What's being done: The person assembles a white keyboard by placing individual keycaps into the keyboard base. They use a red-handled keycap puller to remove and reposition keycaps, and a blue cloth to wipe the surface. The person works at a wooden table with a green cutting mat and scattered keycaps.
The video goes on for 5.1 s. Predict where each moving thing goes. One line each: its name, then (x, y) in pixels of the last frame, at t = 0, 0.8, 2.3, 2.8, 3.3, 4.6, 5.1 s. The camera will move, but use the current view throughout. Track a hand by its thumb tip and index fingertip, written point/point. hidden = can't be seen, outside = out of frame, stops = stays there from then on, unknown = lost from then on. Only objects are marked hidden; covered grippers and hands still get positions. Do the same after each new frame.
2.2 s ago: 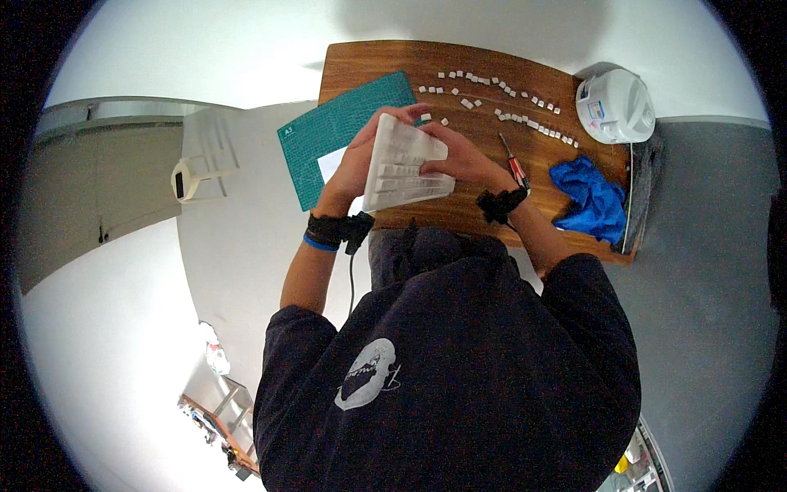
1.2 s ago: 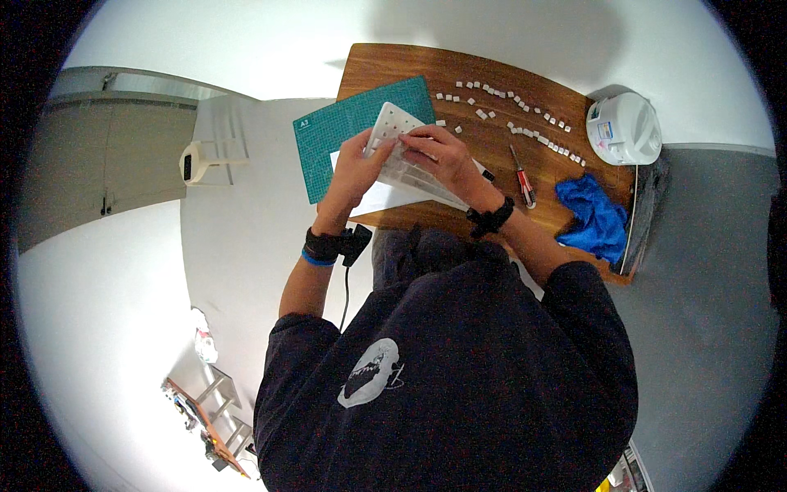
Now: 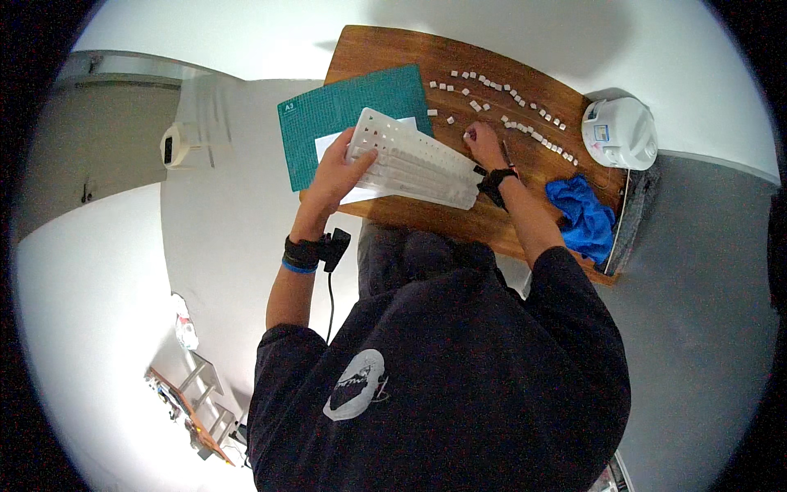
white keyboard: (413, 161) (408, 160) (425, 152) (428, 163) (437, 172) stops
white keycap: (450, 121) (433, 112) hidden (441, 119) stops
white keycap: (469, 135) (443, 117) hidden (452, 121) stops
white keycap: hidden hidden hidden hidden hidden (449, 124) (465, 120)
left hand: (376, 152)/(370, 132) (372, 156)/(366, 139) (392, 135)/(390, 116) (403, 145)/(405, 129) (411, 148)/(410, 132) (404, 149)/(405, 136) (408, 147)/(413, 139)
right hand: (465, 135)/(470, 129) (438, 119)/(438, 110) (432, 132)/(424, 117) (426, 165)/(418, 146) (425, 165)/(421, 147) (450, 136)/(446, 121) (438, 173)/(429, 158)

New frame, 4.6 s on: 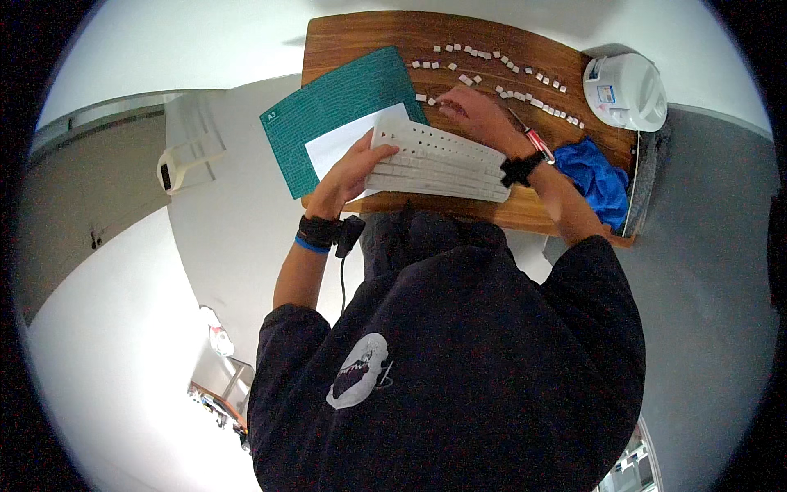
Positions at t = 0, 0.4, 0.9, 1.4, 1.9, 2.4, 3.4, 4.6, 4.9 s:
white keyboard: (437, 161) (437, 167) (438, 169) (442, 161) (439, 160) (440, 160) (442, 182) (444, 169) (448, 171)
white keycap: (441, 105) (459, 98) (459, 98) (459, 98) (459, 98) (453, 102) stops
white keycap: hidden hidden (435, 155) (485, 111) (466, 99) stops
left hand: (395, 148)/(395, 131) (398, 146)/(403, 133) (395, 148)/(399, 137) (394, 141)/(395, 132) (390, 142)/(390, 133) (394, 140)/(395, 130) (402, 159)/(411, 158) (393, 153)/(405, 151) (394, 153)/(408, 150)
right hand: (444, 121)/(437, 105) (436, 166)/(424, 152) (433, 164)/(432, 152) (484, 112)/(485, 104) (463, 103)/(462, 94) (459, 112)/(457, 100) (440, 175)/(438, 162) (471, 117)/(470, 111) (446, 177)/(436, 162)

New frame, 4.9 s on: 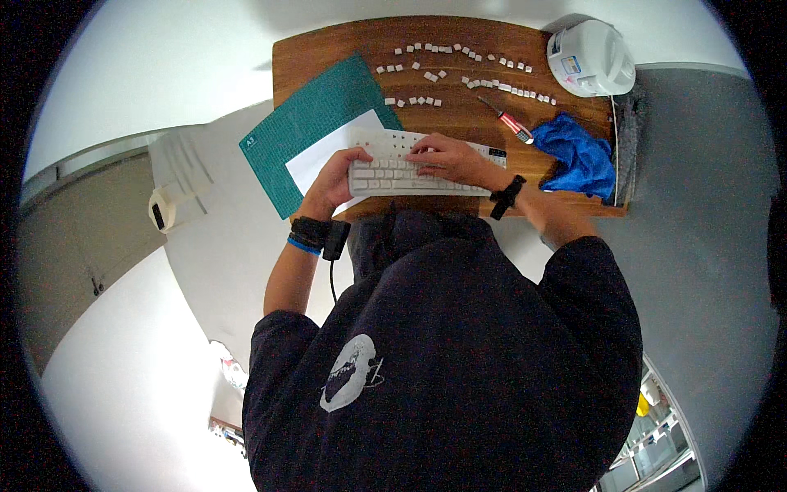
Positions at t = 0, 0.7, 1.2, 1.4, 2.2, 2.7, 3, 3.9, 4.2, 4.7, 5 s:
white keyboard: (424, 166) (424, 166) (421, 155) (422, 158) (416, 149) (415, 157) (412, 159) (402, 159) stops
white keycap: hidden hidden (429, 142) (453, 113) (447, 107) stops
white keycap: hidden hidden hidden hidden hidden hidden (422, 150) (460, 106) stops
left hand: (368, 158)/(382, 153) (370, 162)/(392, 152) (369, 156)/(391, 146) (361, 161)/(377, 152) (348, 136)/(382, 128) (378, 151)/(398, 135) (381, 163)/(398, 135) (369, 169)/(378, 141) (350, 142)/(380, 137) (362, 144)/(388, 140) (364, 148)/(390, 141)
right hand: (424, 173)/(411, 160) (422, 169)/(421, 150) (428, 146)/(436, 135) (451, 117)/(457, 109) (437, 148)/(431, 132) (425, 161)/(424, 144) (422, 160)/(427, 144) (461, 107)/(465, 101) (430, 140)/(427, 124) (422, 164)/(420, 147) (416, 162)/(419, 147)

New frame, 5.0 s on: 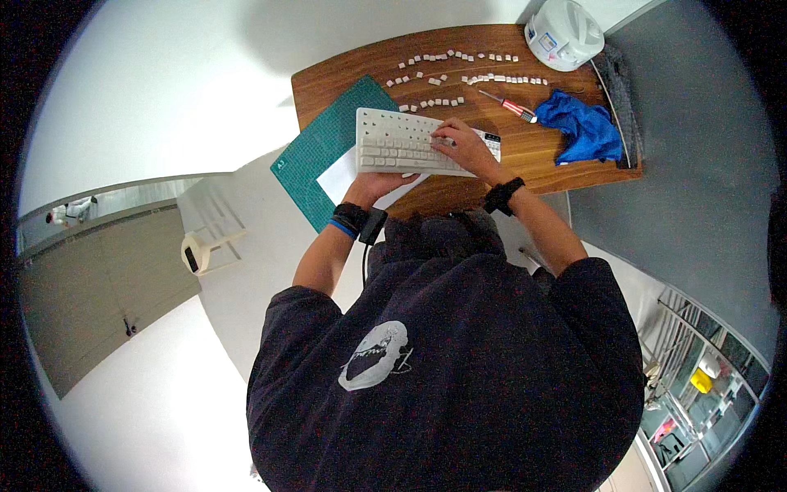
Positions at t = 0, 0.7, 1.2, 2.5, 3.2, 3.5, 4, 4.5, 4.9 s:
red-handled screwdriver-like keycap puller: (513, 107) (513, 107) (513, 107) (513, 107) (513, 107) (513, 107) (513, 107) (512, 130) (489, 141)
left hand: (388, 142)/(410, 136) (416, 166)/(422, 149) (424, 180)/(427, 155) (424, 175)/(423, 141) (412, 159)/(420, 141) (413, 155)/(423, 143) (415, 162)/(414, 142) (396, 157)/(392, 137) (417, 139)/(422, 119)
right hand: (437, 149)/(437, 136) (438, 146)/(442, 137) (441, 150)/(444, 141) (441, 155)/(441, 138) (438, 150)/(441, 137) (439, 147)/(443, 135) (456, 125)/(458, 117) (520, 134)/(522, 121) (480, 159)/(479, 144)

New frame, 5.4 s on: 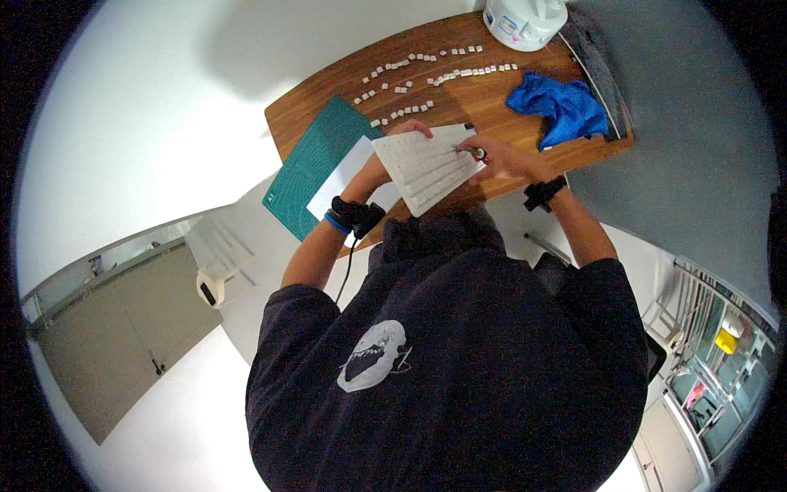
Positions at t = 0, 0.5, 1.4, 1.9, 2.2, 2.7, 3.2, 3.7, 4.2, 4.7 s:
white keyboard: (430, 164) (451, 167) (389, 145) (393, 169) stops
red-handled screwdriver-like keycap puller: (473, 151) (488, 153) (443, 149) (398, 169) (395, 173) (393, 174) (391, 175) (390, 176) hidden hidden
left hand: (428, 159)/(429, 136) (441, 152)/(452, 143) (390, 158)/(388, 158) (384, 176)/(385, 172) (389, 177)/(390, 174) stops
right hand: (471, 177)/(459, 150) (484, 172)/(470, 149) (447, 160)/(442, 144) (418, 174)/(405, 165) (418, 175)/(406, 170) (408, 182)/(412, 180) stops

